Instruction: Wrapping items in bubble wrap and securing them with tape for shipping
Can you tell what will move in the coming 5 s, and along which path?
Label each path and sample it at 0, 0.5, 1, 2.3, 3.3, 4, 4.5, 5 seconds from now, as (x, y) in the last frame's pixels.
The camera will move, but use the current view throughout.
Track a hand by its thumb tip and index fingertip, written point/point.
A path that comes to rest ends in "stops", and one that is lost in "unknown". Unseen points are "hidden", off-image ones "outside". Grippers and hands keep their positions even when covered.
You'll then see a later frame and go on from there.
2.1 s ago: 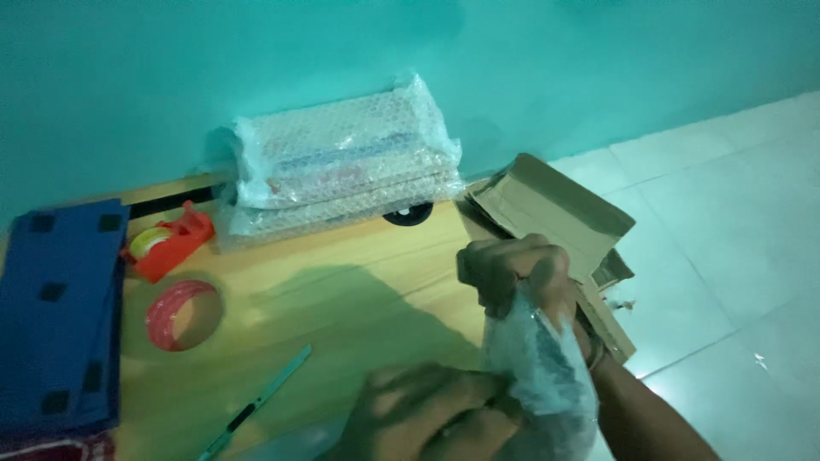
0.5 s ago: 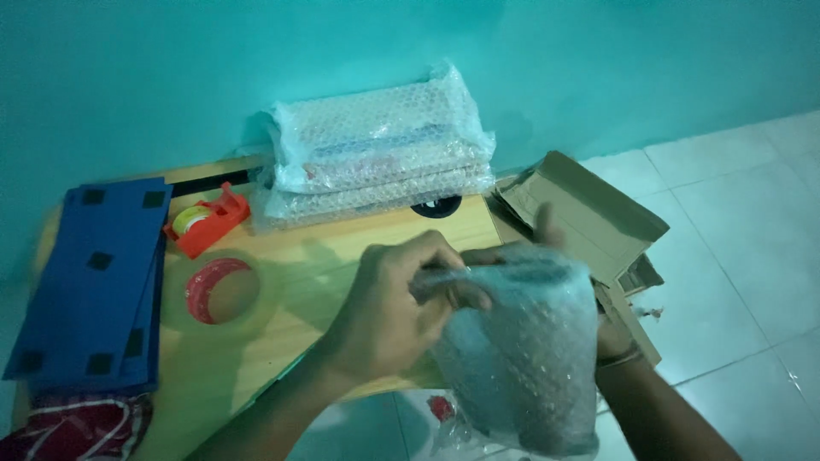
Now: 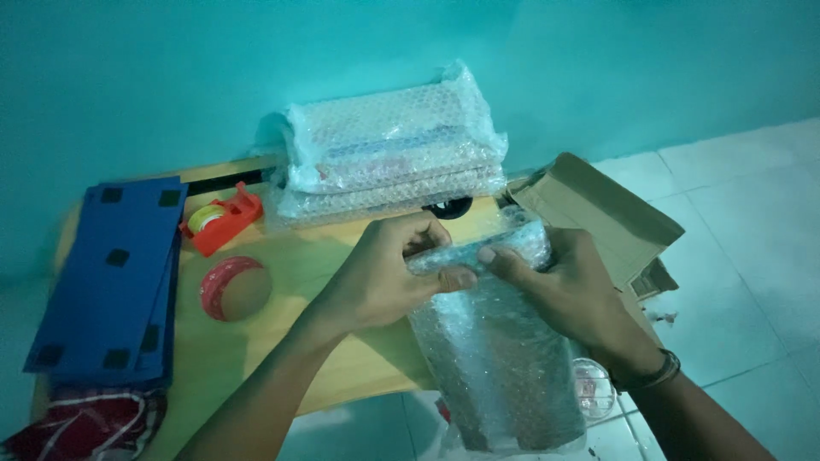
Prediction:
bubble-wrapped brown package with white stripe: (497, 336) (464, 358) (467, 367) (466, 367) (471, 389) (474, 370) stops
red tape dispenser: (222, 219) (222, 219) (222, 219) (232, 219) (425, 302) (434, 300) stops
left hand: (472, 271)/(448, 261) (427, 274)/(436, 258) (427, 286)/(427, 275) (232, 221)/(204, 177) (422, 320)/(426, 279) (427, 325)/(426, 276) (431, 327)/(430, 280) (432, 325)/(430, 288)
right hand: (494, 258)/(521, 286) (492, 260)/(499, 279) (447, 291)/(453, 282) (446, 292)/(445, 288) (447, 291)/(455, 285) (463, 288)/(441, 271) (483, 253)/(462, 245) (484, 326)/(461, 300)

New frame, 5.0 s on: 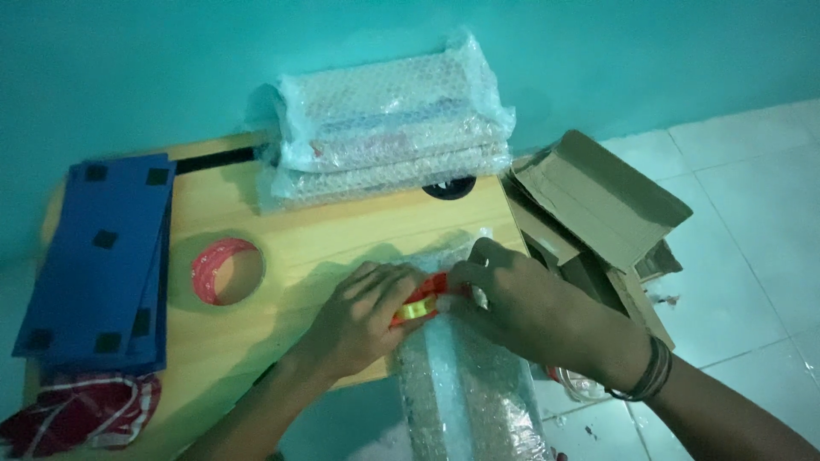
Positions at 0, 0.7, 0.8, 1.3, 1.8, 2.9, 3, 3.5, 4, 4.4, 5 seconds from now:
red tape dispenser: (423, 301) (433, 295) (434, 295) (431, 298) (431, 298) (435, 301) (431, 301) (296, 195) (352, 240) (328, 228) (328, 228)
left hand: (421, 321)/(418, 283) (424, 315)/(429, 271) (426, 312)/(426, 271) (423, 316)/(428, 271) (424, 316)/(430, 272) (420, 315)/(431, 273) (420, 312)/(426, 271) (301, 227)/(286, 171) (374, 219)/(374, 188) (423, 235)/(420, 239) (432, 259)/(441, 260)
right hand: (474, 322)/(450, 295) (491, 279)/(500, 295) (486, 285)/(499, 299) (485, 297)/(496, 309) (483, 298)/(494, 301) (447, 279)/(436, 190) (452, 281)/(428, 194) (467, 283)/(435, 225) (451, 274)/(429, 239) (457, 267)/(438, 236) (454, 272)/(453, 204)

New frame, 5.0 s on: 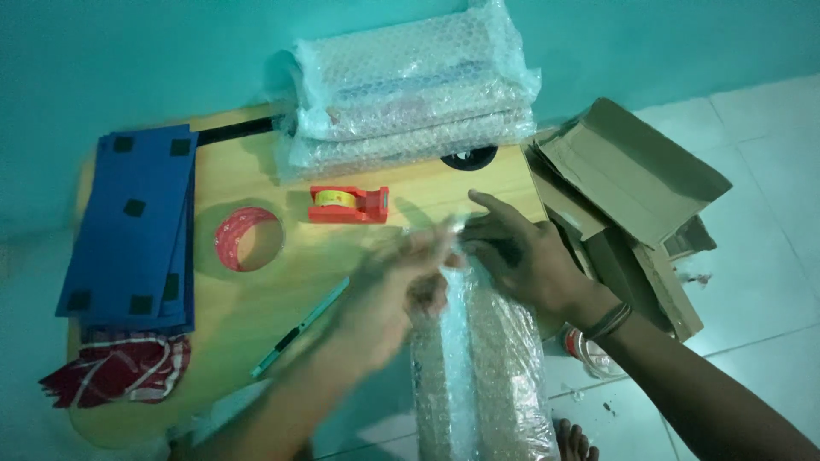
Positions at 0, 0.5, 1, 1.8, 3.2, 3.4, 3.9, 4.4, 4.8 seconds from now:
bubble-wrapped brown package with white stripe: (477, 346) (480, 350) (486, 357) (475, 348) (467, 335) (460, 322) (463, 317) (451, 400) (442, 382)
left hand: (449, 234)/(459, 235) (455, 284)/(447, 243) (430, 261)/(458, 257) (449, 239)/(450, 235) (374, 318)/(377, 301) (392, 430)/(370, 393) (393, 401)/(391, 398) (401, 438)/(369, 420) (375, 388)/(387, 346)
right hand: (473, 249)/(472, 178) (477, 283)/(461, 224) (463, 279)/(444, 239) (482, 249)/(457, 239) (492, 255)/(466, 198) (522, 244)/(513, 186) (571, 243)/(559, 198) (446, 406)/(422, 337) (469, 321)/(490, 335)

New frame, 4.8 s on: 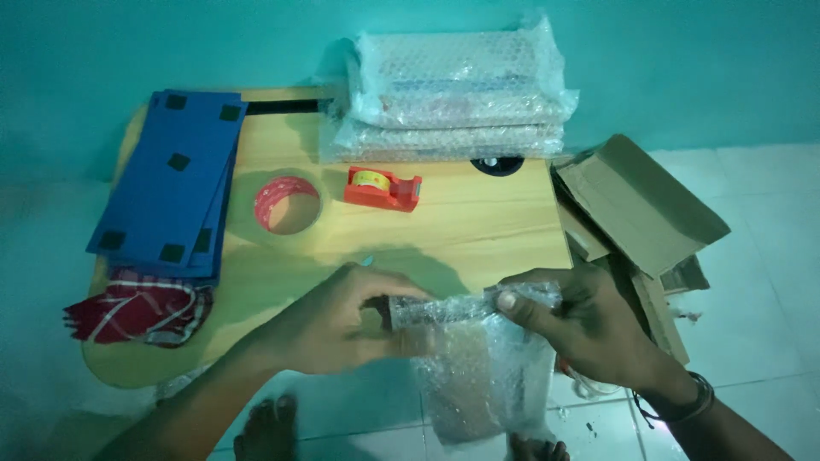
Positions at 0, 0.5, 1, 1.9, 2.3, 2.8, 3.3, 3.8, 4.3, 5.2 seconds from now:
bubble-wrapped brown package with white stripe: (482, 361) (476, 337) (472, 354) (478, 364) (477, 367) (474, 368) (473, 359) (475, 359) (469, 370) (478, 374)
red tape dispenser: (383, 190) (383, 190) (383, 190) (383, 190) (383, 190) (383, 190) (383, 190) (399, 199) (463, 270) (477, 286)
left hand: (425, 353)/(434, 320) (435, 279)/(440, 270) (444, 268)/(461, 261) (459, 306)/(455, 277) (457, 300)/(457, 273) (457, 300)/(447, 278) (454, 295)/(444, 274) (391, 212)/(387, 171) (475, 300)/(456, 263) (478, 310)/(472, 266)
right hand: (510, 310)/(527, 328) (497, 281)/(504, 297) (526, 302)/(545, 249) (499, 287)/(500, 277) (504, 297)/(500, 274) (484, 289)/(494, 287) (503, 294)/(499, 294) (507, 296)/(489, 276) (495, 296)/(492, 278) (510, 302)/(500, 273)

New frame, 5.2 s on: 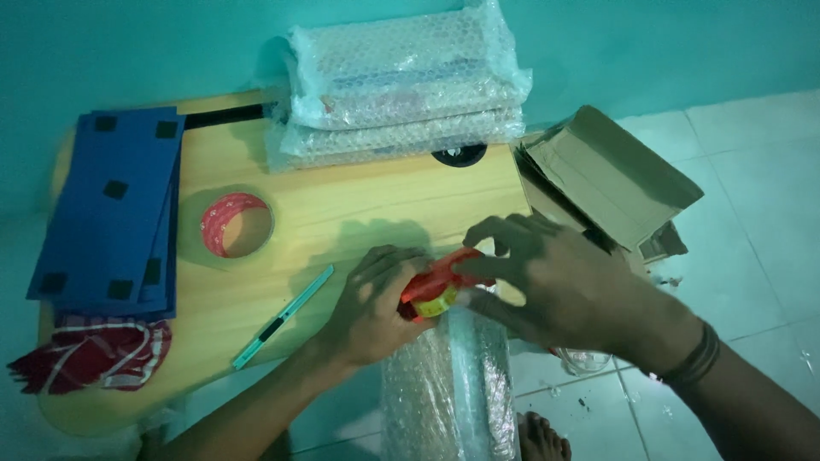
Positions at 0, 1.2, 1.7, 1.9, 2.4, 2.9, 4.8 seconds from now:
bubble-wrapped brown package with white stripe: (448, 378) (445, 374) (447, 373) (446, 373) (448, 374) (452, 364) (445, 340)
red tape dispenser: (441, 287) (451, 287) (452, 287) (451, 287) (455, 294) (407, 203) (399, 199)
left hand: (443, 312)/(433, 268) (445, 303)/(441, 265) (446, 306)/(441, 265) (449, 313)/(441, 263) (454, 314)/(443, 269) (406, 225)/(382, 187) unknown
right hand: (470, 303)/(460, 273) (523, 286)/(534, 281) (517, 285)/(531, 282) (514, 282)/(526, 286) (495, 256)/(506, 189) (493, 294)/(482, 217) (501, 334)/(467, 293)

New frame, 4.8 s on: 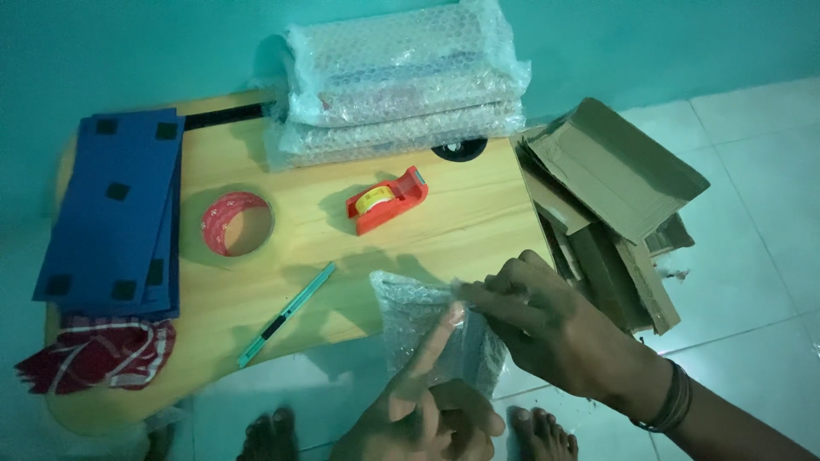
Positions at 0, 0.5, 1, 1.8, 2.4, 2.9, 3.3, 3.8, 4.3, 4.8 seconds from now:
bubble-wrapped brown package with white stripe: (438, 339) (443, 335) (439, 349) (448, 358) (450, 366) (453, 354) (470, 303) (446, 294) (445, 282) (384, 75)
right hand: (495, 332)/(459, 292) (493, 320)/(455, 286) (480, 320)/(449, 290) (484, 305)/(453, 281) (484, 293)/(454, 265) (490, 281)/(471, 226) (522, 220)/(524, 164) (533, 222)/(528, 181) (548, 231)/(549, 218) (525, 139)/(546, 40)

